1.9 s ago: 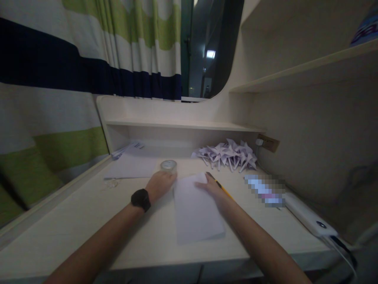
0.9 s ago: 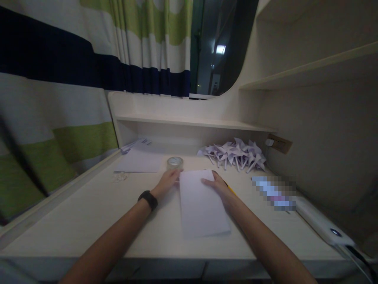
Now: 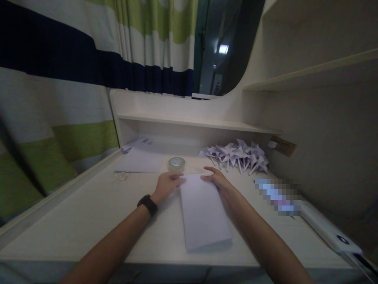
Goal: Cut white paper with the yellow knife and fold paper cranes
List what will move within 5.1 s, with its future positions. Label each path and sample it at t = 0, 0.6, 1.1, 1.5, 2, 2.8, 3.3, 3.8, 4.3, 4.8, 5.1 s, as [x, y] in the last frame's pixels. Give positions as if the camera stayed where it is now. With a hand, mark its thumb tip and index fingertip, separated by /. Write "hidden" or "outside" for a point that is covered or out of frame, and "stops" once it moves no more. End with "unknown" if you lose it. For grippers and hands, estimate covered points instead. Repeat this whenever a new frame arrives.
folded white paper: [204, 210] [204, 212] [203, 213] [200, 209] [198, 205] [195, 162] [197, 164] stops
left hand: [186, 180]/[184, 176] [187, 181]/[185, 176] [186, 180]/[185, 177] [183, 177]/[182, 175] [182, 173]/[180, 170] [183, 134]/[181, 131] [188, 137]/[185, 131] [190, 139]/[187, 133] [189, 139]/[187, 134] [187, 138]/[185, 134] [186, 137]/[184, 133]
right hand: [201, 178]/[204, 168] [202, 181]/[205, 169] [202, 181]/[205, 169] [203, 176]/[203, 175] [202, 176]/[202, 175] [215, 139]/[213, 139] [218, 134]/[218, 137] [218, 134]/[219, 137] [217, 134]/[218, 137] [218, 134]/[217, 137] [216, 137]/[216, 141]

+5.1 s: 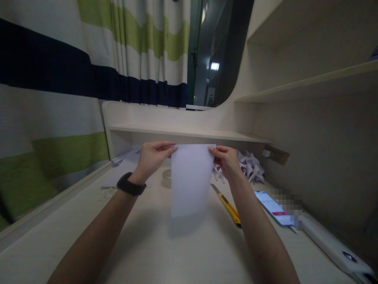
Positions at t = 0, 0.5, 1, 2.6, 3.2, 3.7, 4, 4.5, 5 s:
folded white paper: [191, 179] [191, 178] [191, 179] [190, 193] [187, 216] [182, 210] [182, 212] [181, 207] [183, 211]
left hand: [178, 148]/[177, 144] [179, 147]/[176, 143] [179, 148]/[177, 142] [174, 161]/[171, 159] [174, 187]/[172, 186] [170, 186]/[168, 185] [170, 185]/[168, 184] [169, 184]/[166, 182] [167, 183]/[165, 181]
right hand: [209, 148]/[210, 152] [209, 147]/[210, 151] [210, 148]/[211, 152] [201, 159]/[203, 162] [197, 184]/[199, 187] [194, 189]/[197, 193] stops

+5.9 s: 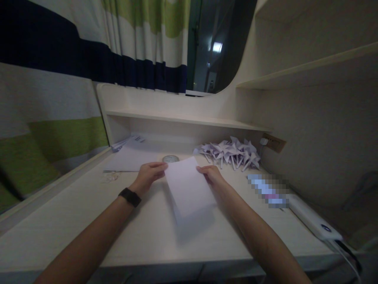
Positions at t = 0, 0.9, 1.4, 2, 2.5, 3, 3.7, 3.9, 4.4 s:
folded white paper: [190, 188] [186, 220] [188, 227] [184, 229] [181, 222] [179, 222] [167, 222] [170, 218] [178, 202]
left hand: [168, 166]/[167, 165] [177, 178]/[167, 186] [179, 189]/[173, 195] [177, 192]/[175, 196] [173, 192]/[170, 195] [174, 192]/[170, 196] [168, 189]/[163, 193] [167, 187]/[161, 192] [171, 182]/[167, 186]
right hand: [196, 169]/[197, 173] [184, 191]/[189, 195] [182, 196]/[187, 201] [183, 199]/[189, 203] [188, 199]/[197, 200] [188, 198]/[196, 200] [193, 204]/[197, 204] [201, 202]/[201, 203] [191, 182]/[192, 185]

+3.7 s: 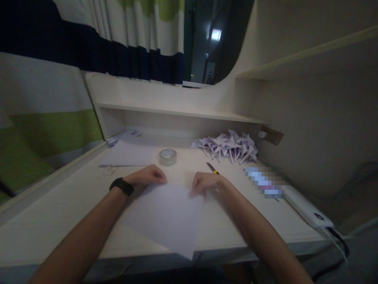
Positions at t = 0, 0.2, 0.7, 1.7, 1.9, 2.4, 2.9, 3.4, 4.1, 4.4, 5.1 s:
folded white paper: [165, 215] [168, 211] [175, 195] [187, 196] [180, 206] [179, 212] [186, 210] [192, 194] [186, 210] [182, 208] [182, 213]
left hand: [166, 183]/[161, 186] [164, 181]/[159, 186] [168, 176]/[164, 180] [170, 169]/[175, 173] [174, 182]/[170, 188] [175, 184]/[172, 190] [173, 185]/[168, 191] [158, 177]/[156, 181] [177, 176]/[174, 183] [178, 179]/[175, 184] [180, 184]/[179, 189]
right hand: [191, 197]/[195, 197] [198, 195]/[198, 196] [189, 176]/[190, 179] [196, 173]/[197, 174] [187, 181]/[188, 181] [185, 184]/[186, 183] [192, 181]/[193, 182] [199, 174]/[200, 176] [190, 184]/[191, 183] [190, 185]/[190, 184] [190, 187]/[189, 189]

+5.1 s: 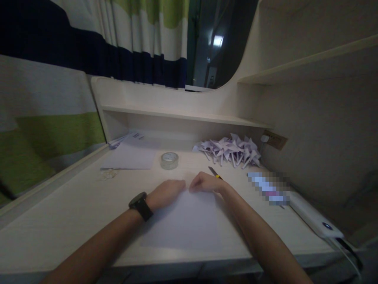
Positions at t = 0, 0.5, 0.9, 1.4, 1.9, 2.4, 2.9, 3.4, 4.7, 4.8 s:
folded white paper: [184, 219] [185, 219] [177, 214] [176, 196] [179, 186] [184, 163] [186, 163] [186, 164] [199, 199] [200, 195]
left hand: [182, 189]/[181, 193] [183, 189]/[181, 195] [179, 184]/[175, 190] [171, 172]/[168, 179] [174, 170]/[169, 177] [172, 165]/[171, 166] [175, 166]/[175, 169] [173, 163]/[176, 166] [174, 187]/[172, 193] [169, 186]/[169, 194]
right hand: [192, 192]/[190, 194] [190, 191]/[189, 194] [197, 189]/[195, 190] [198, 172]/[196, 174] [195, 171]/[196, 173] [198, 161]/[196, 162] [198, 161]/[195, 159] [196, 164]/[194, 164] [206, 168]/[209, 169] [207, 167]/[210, 168]

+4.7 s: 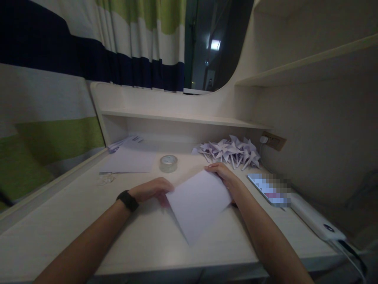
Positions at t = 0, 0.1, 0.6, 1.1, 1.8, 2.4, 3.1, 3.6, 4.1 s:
folded white paper: [198, 202] [199, 198] [181, 198] [177, 217] [168, 205] [176, 174] [187, 170] [185, 166] [185, 172]
left hand: [173, 191]/[171, 196] [167, 190]/[167, 197] [168, 168]/[168, 170] [179, 188]/[179, 193] [171, 181]/[169, 187] [165, 164]/[164, 166] [190, 188]/[180, 161] [191, 188]/[181, 160] [164, 164]/[168, 161]
right hand: [204, 170]/[208, 172] [206, 169]/[209, 170] [193, 170]/[195, 173] [189, 189]/[187, 190] [198, 182]/[198, 184] [188, 173]/[186, 174] [186, 169]/[184, 172] [188, 169]/[187, 178] [207, 156]/[204, 162]

